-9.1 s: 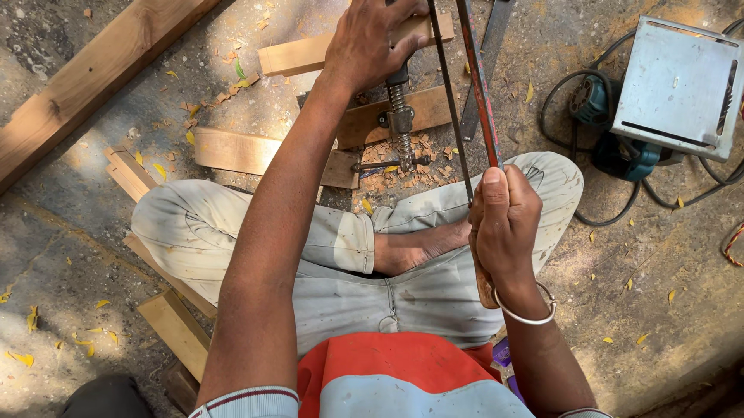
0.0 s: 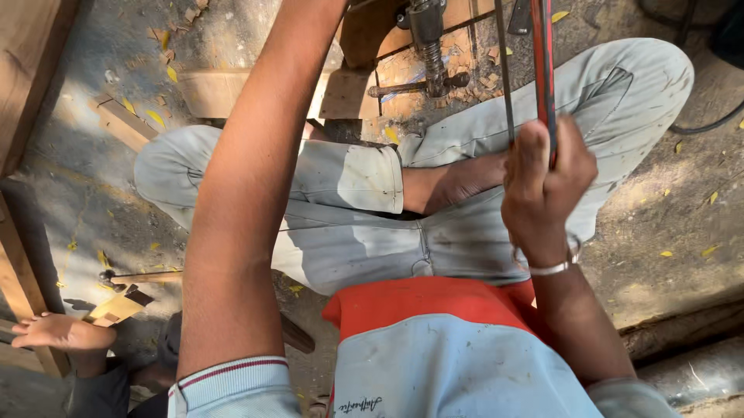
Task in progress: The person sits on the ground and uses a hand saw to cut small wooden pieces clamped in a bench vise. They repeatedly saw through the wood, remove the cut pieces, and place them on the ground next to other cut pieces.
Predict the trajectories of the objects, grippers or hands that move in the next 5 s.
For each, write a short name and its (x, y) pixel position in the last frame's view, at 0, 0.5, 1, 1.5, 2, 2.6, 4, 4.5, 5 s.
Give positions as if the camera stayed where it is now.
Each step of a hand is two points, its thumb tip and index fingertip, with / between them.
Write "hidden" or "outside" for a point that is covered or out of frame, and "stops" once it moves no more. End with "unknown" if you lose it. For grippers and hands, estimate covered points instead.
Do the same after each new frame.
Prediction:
red hacksaw with wooden handle: (530, 52) (530, 28) outside outside outside outside stops
short light wooden strip: hidden hidden outside outside outside (448, 84) outside outside outside
right hand: (537, 131)/(523, 152) (537, 101)/(523, 128) (743, 37)/(658, 40) outside outside outside outside outside outside

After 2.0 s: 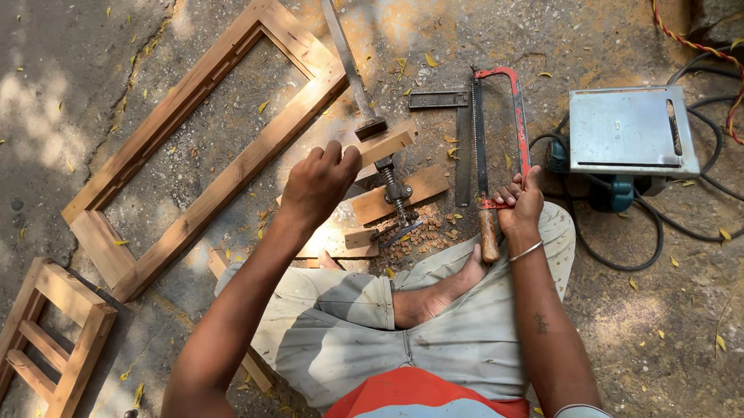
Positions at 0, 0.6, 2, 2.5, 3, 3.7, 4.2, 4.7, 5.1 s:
red hacksaw with wooden handle: (500, 153) (501, 148) (500, 148) (500, 150) (501, 150) (499, 137) (432, 146) (426, 156) (424, 159)
short light wooden strip: (365, 152) (367, 185) (350, 145) (352, 145) (357, 144) (354, 149) (356, 152) stops
left hand: (357, 164)/(345, 161) (354, 192)/(342, 188) (341, 141)/(350, 148) (361, 155)/(345, 136) (362, 163)/(345, 143) (402, 139)/(388, 119) (406, 140)/(396, 125) (409, 140)/(403, 123) (410, 141)/(404, 124)
right hand: (543, 163)/(519, 177) (547, 155)/(520, 170) (546, 155)/(519, 173) (545, 158)/(521, 175) (545, 160)/(520, 177) (515, 168)/(501, 184) (459, 199)/(456, 220) (447, 198)/(448, 219) (446, 205)/(449, 228)

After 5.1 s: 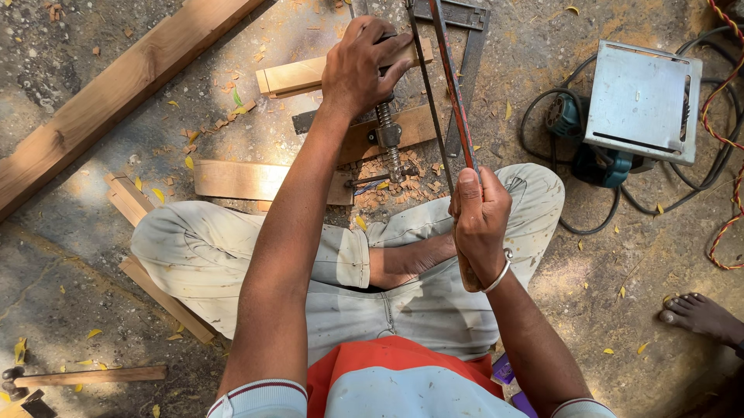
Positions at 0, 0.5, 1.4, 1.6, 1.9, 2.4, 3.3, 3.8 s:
red hacksaw with wooden handle: (449, 104) (447, 92) (455, 116) (447, 87) (435, 44) (455, 125) (446, 87) (447, 95)
left hand: (410, 64)/(406, 39) (411, 65)/(405, 39) (410, 64)/(408, 39) (409, 65)/(408, 39) (409, 63)/(405, 34) (409, 66)/(383, 37) (411, 70)/(389, 40) (411, 71)/(391, 44)
right hand: (467, 171)/(462, 197) (461, 151)/(458, 181) (472, 181)/(470, 209) (462, 140)/(459, 171) (442, 76)/(446, 111) (489, 200)/(471, 231) (474, 142)/(460, 179) (474, 150)/(458, 184)

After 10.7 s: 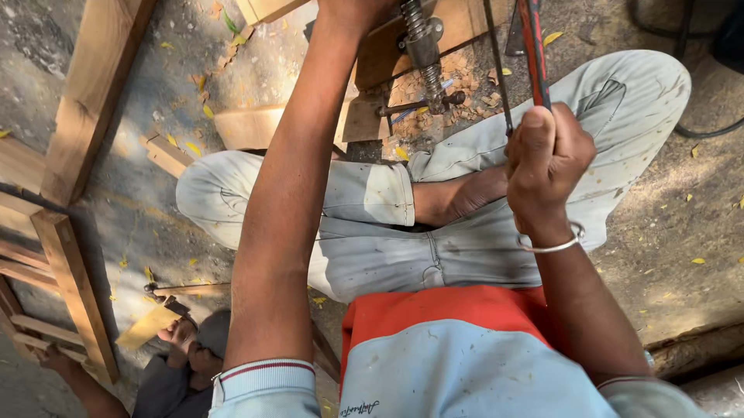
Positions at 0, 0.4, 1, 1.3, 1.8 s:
red hacksaw with wooden handle: (518, 41) outside outside outside outside
short light wooden strip: hidden outside outside outside (390, 103)
right hand: (530, 93)/(518, 127) outside/(488, 22) (708, 17)/(636, 42) outside/(622, 4) outside

